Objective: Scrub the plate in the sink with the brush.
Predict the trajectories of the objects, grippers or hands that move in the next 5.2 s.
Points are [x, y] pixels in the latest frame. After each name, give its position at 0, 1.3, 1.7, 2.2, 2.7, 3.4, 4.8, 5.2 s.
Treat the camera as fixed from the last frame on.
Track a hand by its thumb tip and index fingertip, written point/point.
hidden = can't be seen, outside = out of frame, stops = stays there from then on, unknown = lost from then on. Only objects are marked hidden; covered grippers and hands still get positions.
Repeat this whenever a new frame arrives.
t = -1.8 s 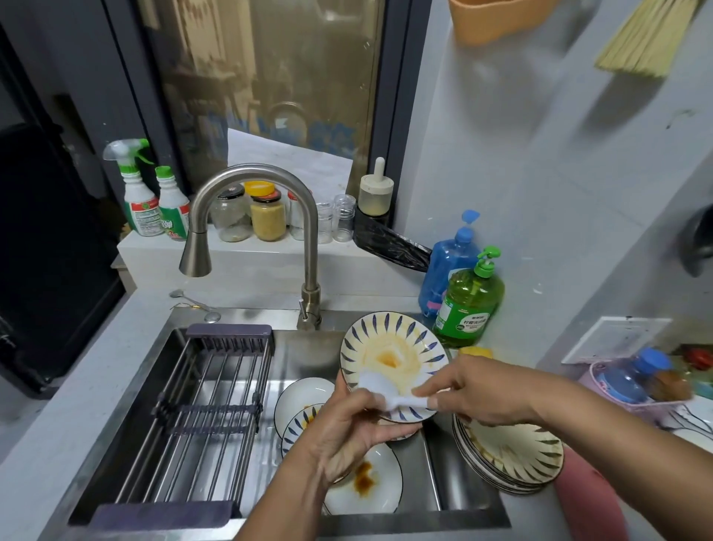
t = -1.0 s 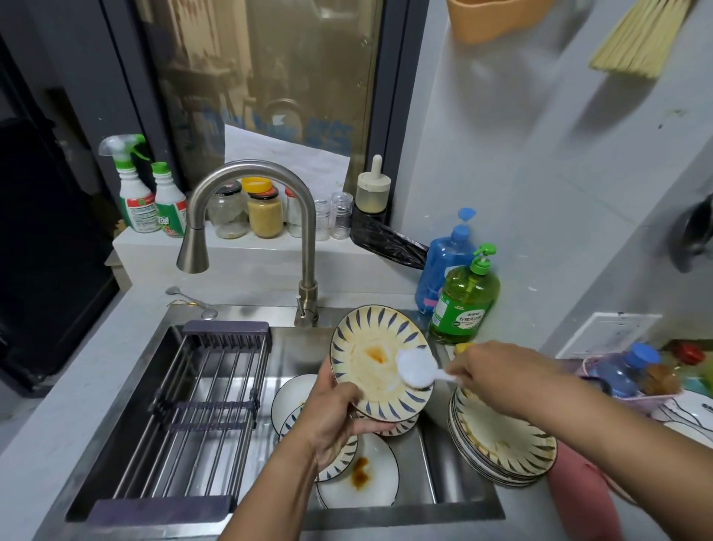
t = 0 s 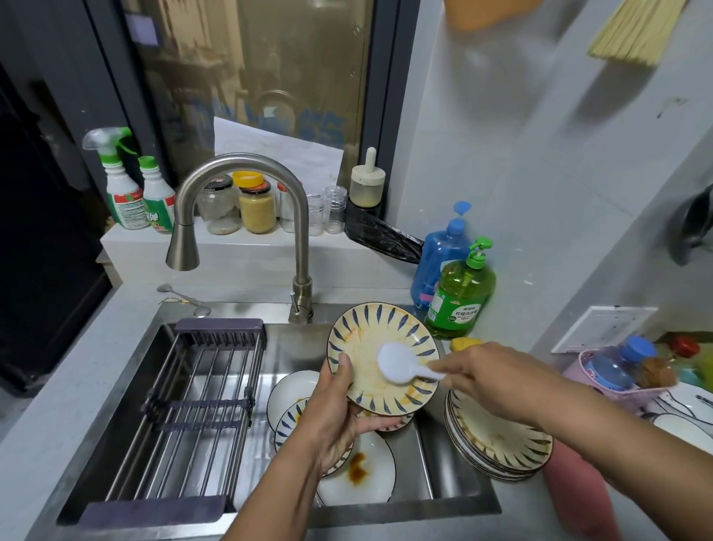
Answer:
white dish brush: [423, 370] [394, 357] [420, 408] [443, 356] [446, 399] [456, 313] [516, 342] [484, 342]
blue-striped plate: [382, 358] [403, 373] [386, 364] [401, 379] [393, 363] [436, 370] [501, 418] [500, 415]
left hand: [349, 355]/[360, 352] [374, 369]/[385, 364] [348, 356]/[366, 360] [365, 362]/[374, 359] [364, 352]/[368, 345] [387, 340]/[402, 350] [472, 392]/[461, 389] [448, 371]/[439, 376]
right hand: [440, 379]/[418, 364] [409, 365]/[395, 355] [439, 405]/[420, 402] [461, 358]/[439, 349] [464, 403]/[449, 398] [478, 322]/[462, 311] [536, 352]/[522, 337] [501, 350]/[488, 338]

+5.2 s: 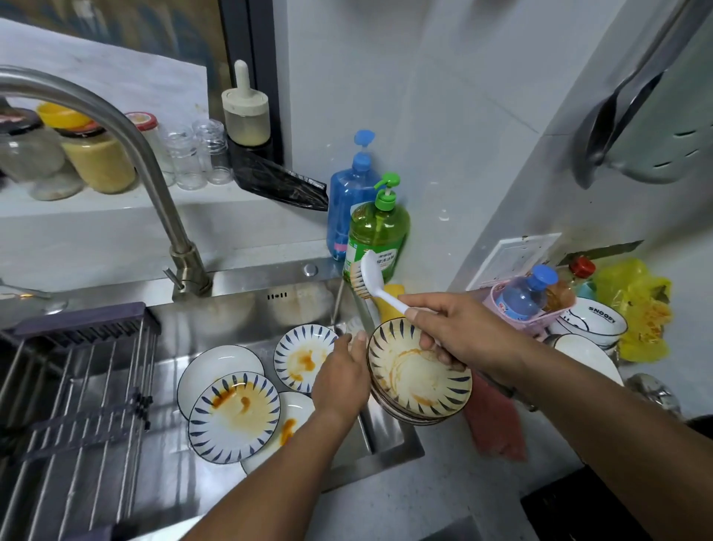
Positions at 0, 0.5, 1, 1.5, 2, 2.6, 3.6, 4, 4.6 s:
white dish brush: [390, 299] [307, 313] [253, 342] [258, 351] [277, 352] [249, 360] [293, 316] [267, 331] [323, 343]
blue-striped plate: [234, 417] [234, 417] [234, 417] [239, 417] [249, 379] [268, 356] [275, 342] [280, 347] [254, 349]
left hand: [361, 331]/[355, 335] [251, 383]/[251, 386] [200, 448]/[196, 449] [215, 459]/[219, 447] [232, 423]/[225, 401] [260, 415]/[264, 363] [268, 408]/[263, 350] [276, 413]/[276, 349] [222, 365]/[237, 353]
right hand: [408, 306]/[394, 293] [325, 319]/[313, 310] [269, 344]/[257, 336] [273, 354]/[264, 346] [291, 353]/[280, 347] [266, 361]/[251, 346] [315, 326]/[296, 320] [283, 336]/[265, 325] [345, 338]/[321, 335]

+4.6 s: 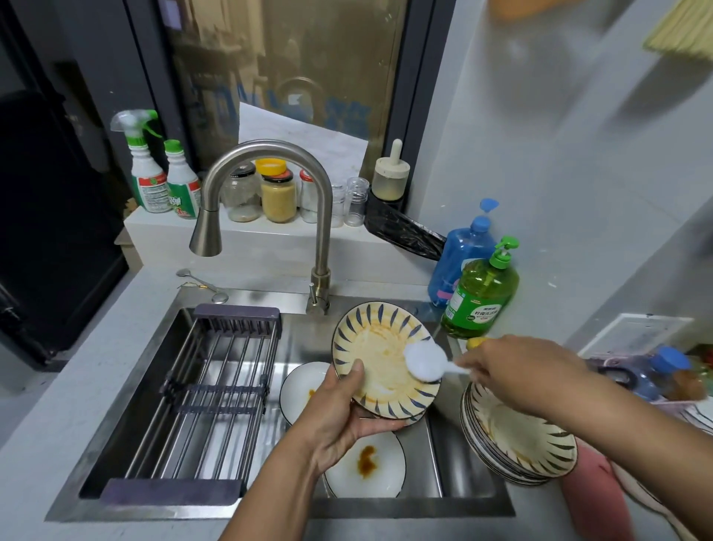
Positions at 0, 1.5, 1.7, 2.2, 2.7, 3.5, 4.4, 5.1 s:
white dish brush: [450, 367] [400, 370] [426, 332] [396, 374] [433, 309] [552, 321] [547, 342] [456, 336]
blue-striped plate: [385, 360] [403, 370] [406, 368] [397, 355] [408, 350] [505, 404] [518, 418] [522, 426]
left hand: [365, 365]/[371, 360] [368, 361]/[389, 367] [374, 362]/[388, 360] [355, 345]/[386, 355] [375, 337]/[389, 337] [471, 366]/[468, 371] [483, 372]/[480, 377] [390, 379]/[375, 381]
right hand: [472, 366]/[446, 360] [422, 376]/[398, 357] [461, 349]/[429, 334] [412, 380]/[397, 364] [449, 317]/[433, 308] [568, 336]/[556, 318] [564, 355]/[550, 339] [472, 347]/[460, 334]

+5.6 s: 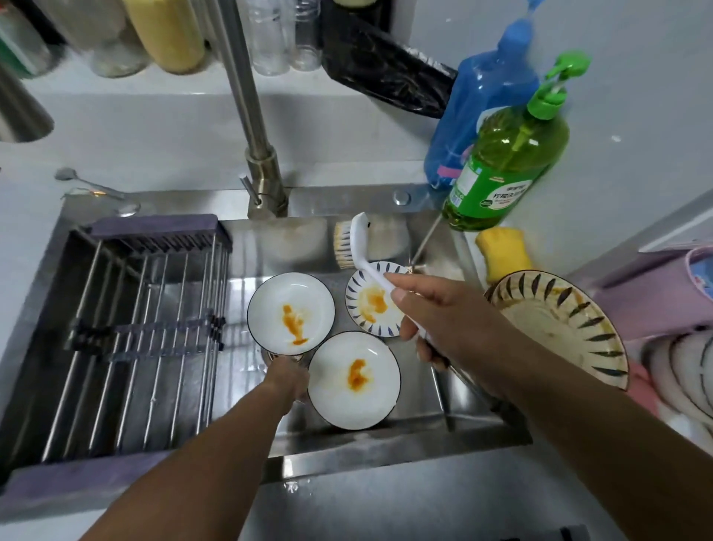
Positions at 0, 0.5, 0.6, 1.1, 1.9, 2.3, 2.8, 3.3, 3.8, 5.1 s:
white dish brush: [379, 278] [372, 282] [373, 282] [402, 296] [375, 283] [382, 298] [385, 261] [396, 362] [368, 293] [408, 353]
white black-rimmed plate: [354, 379] [354, 381] [352, 383] [347, 319] [367, 296] [360, 286] [403, 303] [347, 283] [394, 315] [347, 312]
right hand: [396, 288]/[379, 271] [389, 294]/[375, 276] [391, 294]/[375, 276] [429, 300]/[405, 295] [407, 288]/[369, 261] [419, 309]/[383, 273] [426, 270]/[382, 239] [428, 371]/[399, 362] [401, 308]/[370, 283] [449, 365]/[401, 331]

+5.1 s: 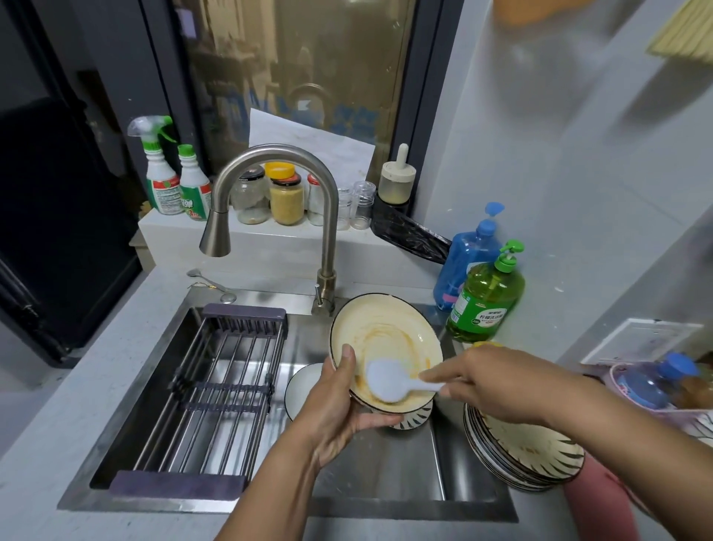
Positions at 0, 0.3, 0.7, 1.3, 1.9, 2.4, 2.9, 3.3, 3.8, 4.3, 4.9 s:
white dish brush: [416, 384] [433, 322] [405, 394] [466, 295] [550, 310] [552, 322] [525, 320] [464, 315] [395, 318] [380, 338] [386, 353]
white black-rimmed plate: [385, 352] [401, 355] [381, 343] [439, 372] [514, 409] [524, 415] stops
white black-rimmed plate: [309, 393] [309, 393] [309, 393] [309, 393] [309, 393] [309, 393] [309, 393] [309, 393] [309, 393] [319, 401] [352, 381]
left hand: [352, 346]/[363, 356] [367, 348]/[376, 352] [347, 338]/[353, 339] [390, 341]/[394, 351] [478, 361]/[464, 366] [485, 367]/[475, 375] [494, 368]/[479, 372] [410, 361]/[417, 383] [317, 402]/[319, 403] [305, 432]/[306, 424] [330, 408]/[328, 391]
right hand: [437, 390]/[412, 373] [463, 337]/[433, 322] [426, 400]/[407, 398] [483, 302]/[469, 287] [570, 322]/[554, 304] [568, 334]/[555, 316] [539, 328]/[525, 312] [478, 323]/[464, 308] [405, 324]/[393, 313] [390, 346]/[383, 334] [397, 358]/[385, 349]

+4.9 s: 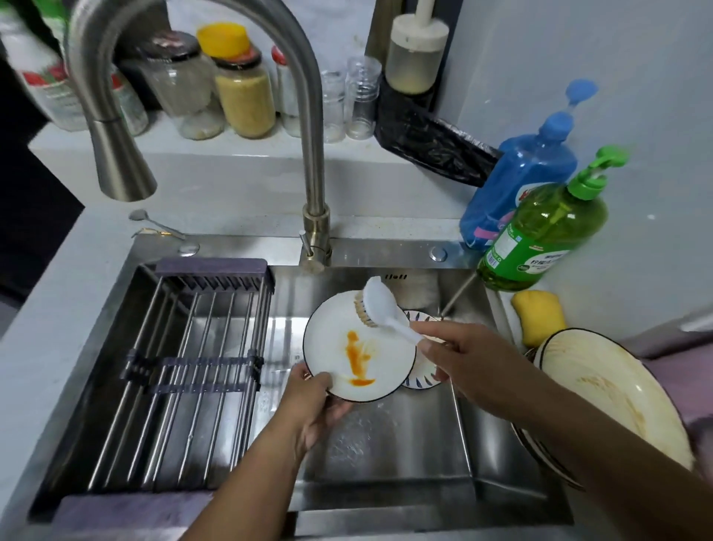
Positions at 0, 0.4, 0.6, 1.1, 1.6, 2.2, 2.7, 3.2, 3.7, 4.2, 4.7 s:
white dish brush: [407, 331] [425, 356] [428, 405] [431, 377] [439, 333] [446, 323] [443, 443] [402, 416] [436, 409] [427, 460] [456, 353]
white black-rimmed plate: [359, 346] [365, 335] [360, 332] [367, 337] [426, 359] [423, 365] [369, 345] [414, 372] [420, 381] [382, 355] [437, 377]
left hand: [333, 388]/[329, 365] [316, 342]/[328, 342] [285, 318]/[315, 321] [280, 330]/[314, 325] [342, 339]/[373, 339] [332, 343]/[362, 339] [291, 348]/[315, 335] [306, 351]/[364, 347] [313, 356]/[358, 338] [308, 356]/[323, 327] [347, 341]/[379, 340]
right hand: [424, 340]/[405, 326] [452, 362]/[428, 344] [460, 414]/[433, 393] [458, 392]/[427, 362] [462, 345]/[435, 328] [505, 345]/[442, 317] [478, 451]/[446, 451] [437, 430]/[400, 395] [471, 418]/[423, 378] [466, 474]/[457, 469] [488, 369]/[453, 344]

